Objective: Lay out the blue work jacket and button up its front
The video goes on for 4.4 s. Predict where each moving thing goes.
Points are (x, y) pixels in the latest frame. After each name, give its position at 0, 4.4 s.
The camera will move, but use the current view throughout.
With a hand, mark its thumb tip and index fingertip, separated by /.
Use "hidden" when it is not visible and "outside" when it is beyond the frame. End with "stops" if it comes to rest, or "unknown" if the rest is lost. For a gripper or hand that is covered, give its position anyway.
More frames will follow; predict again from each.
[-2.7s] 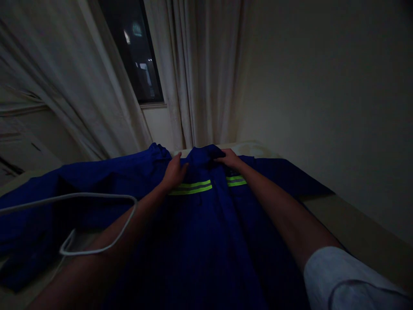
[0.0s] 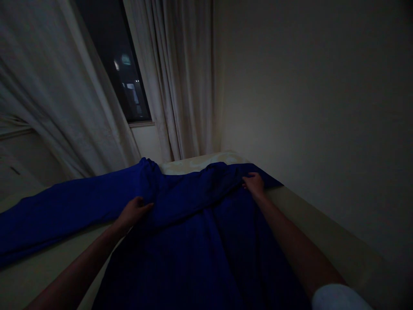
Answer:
blue work jacket with reflective stripes: (200, 228) (180, 200)
right hand: (243, 177)/(248, 174) (238, 187)/(247, 179)

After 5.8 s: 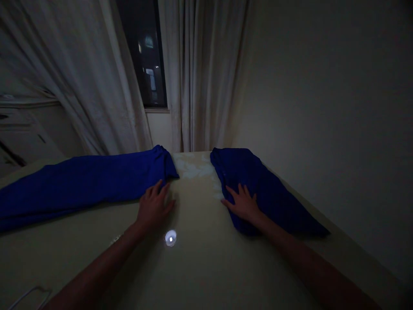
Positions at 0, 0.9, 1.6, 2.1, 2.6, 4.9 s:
blue work jacket with reflective stripes: (261, 191) (254, 155) stops
blue work jacket with reflective stripes and white logo: (87, 183) (136, 217) (175, 201) (189, 178) (202, 239) (193, 228)
left hand: (173, 200)/(169, 186) (188, 219)/(191, 193) (119, 180)/(118, 181) (116, 192)/(115, 180) (112, 273)/(121, 261) (151, 160)/(152, 156)
right hand: (224, 197)/(228, 185) (207, 181)/(206, 186) (237, 168)/(240, 151) (259, 175)/(255, 165) (291, 212)/(278, 209) (304, 191)/(310, 191)

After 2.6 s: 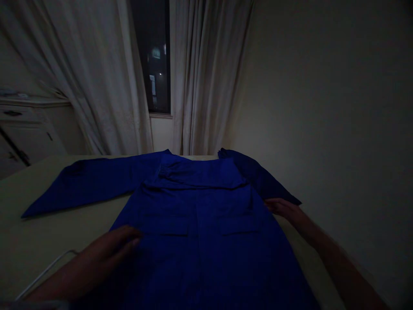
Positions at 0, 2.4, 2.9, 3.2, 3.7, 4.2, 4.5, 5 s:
blue work jacket with reflective stripes and white logo: (200, 232) (194, 221) (190, 224) (190, 224) (188, 223) (193, 219) (189, 222) (189, 226)
left hand: (134, 244)/(138, 238) (159, 159)/(160, 156) (190, 164)/(191, 153) (190, 158)/(189, 156) (193, 167)/(194, 162) unknown
right hand: (275, 203)/(265, 203) (288, 191)/(294, 192) (280, 191)/(282, 191) (279, 192)/(278, 192) (278, 191)/(276, 192) (275, 190)/(274, 192) (275, 190)/(273, 192) (256, 186)/(252, 185)

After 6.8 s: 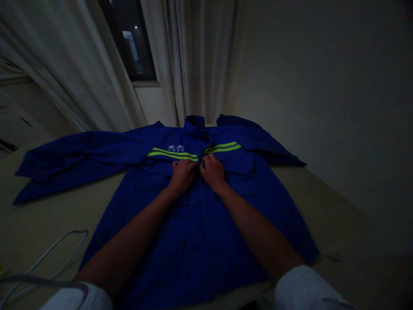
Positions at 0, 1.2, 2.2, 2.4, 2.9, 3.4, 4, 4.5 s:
right hand: (203, 163)/(202, 162) (200, 166)/(200, 165) (204, 166)/(203, 165) (203, 167)/(202, 168) (202, 168)/(201, 168) (203, 167)/(202, 167) (208, 162)/(207, 160) (205, 187)/(205, 180)

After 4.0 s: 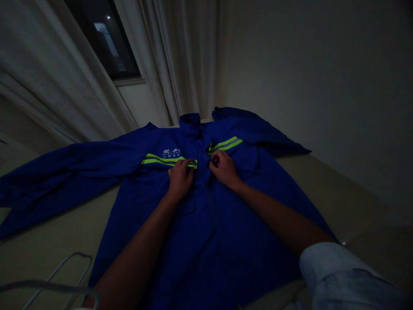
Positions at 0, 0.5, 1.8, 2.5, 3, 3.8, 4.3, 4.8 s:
left hand: (193, 167)/(195, 162) (198, 174)/(202, 171) (202, 190)/(203, 188) (203, 190)/(202, 187) (201, 189)/(204, 189) (196, 174)/(199, 174) (204, 199)/(207, 197) (207, 204)/(211, 197)
right hand: (210, 163)/(209, 161) (210, 190)/(209, 183) (207, 190)/(208, 187) (209, 188)/(208, 185) (209, 186)/(209, 183) (215, 206)/(209, 199) (213, 210)/(212, 207) (213, 202)/(213, 199)

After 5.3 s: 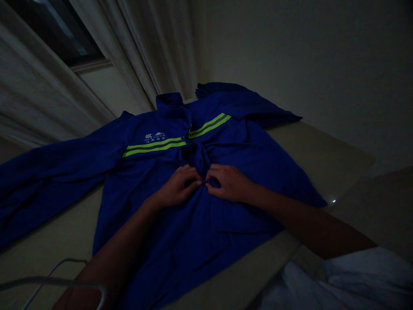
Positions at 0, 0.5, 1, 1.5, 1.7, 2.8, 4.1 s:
left hand: (202, 182)/(200, 186) (200, 184)/(199, 187) (199, 186)/(203, 185) (201, 184)/(200, 186) (201, 184)/(201, 186) (202, 189)/(202, 190) (201, 192)/(204, 189)
right hand: (207, 184)/(208, 183) (205, 184)/(205, 182) (207, 188)/(208, 186) (207, 189)/(209, 186) (207, 187)/(208, 186) (207, 189)/(209, 185) (207, 193)/(208, 188)

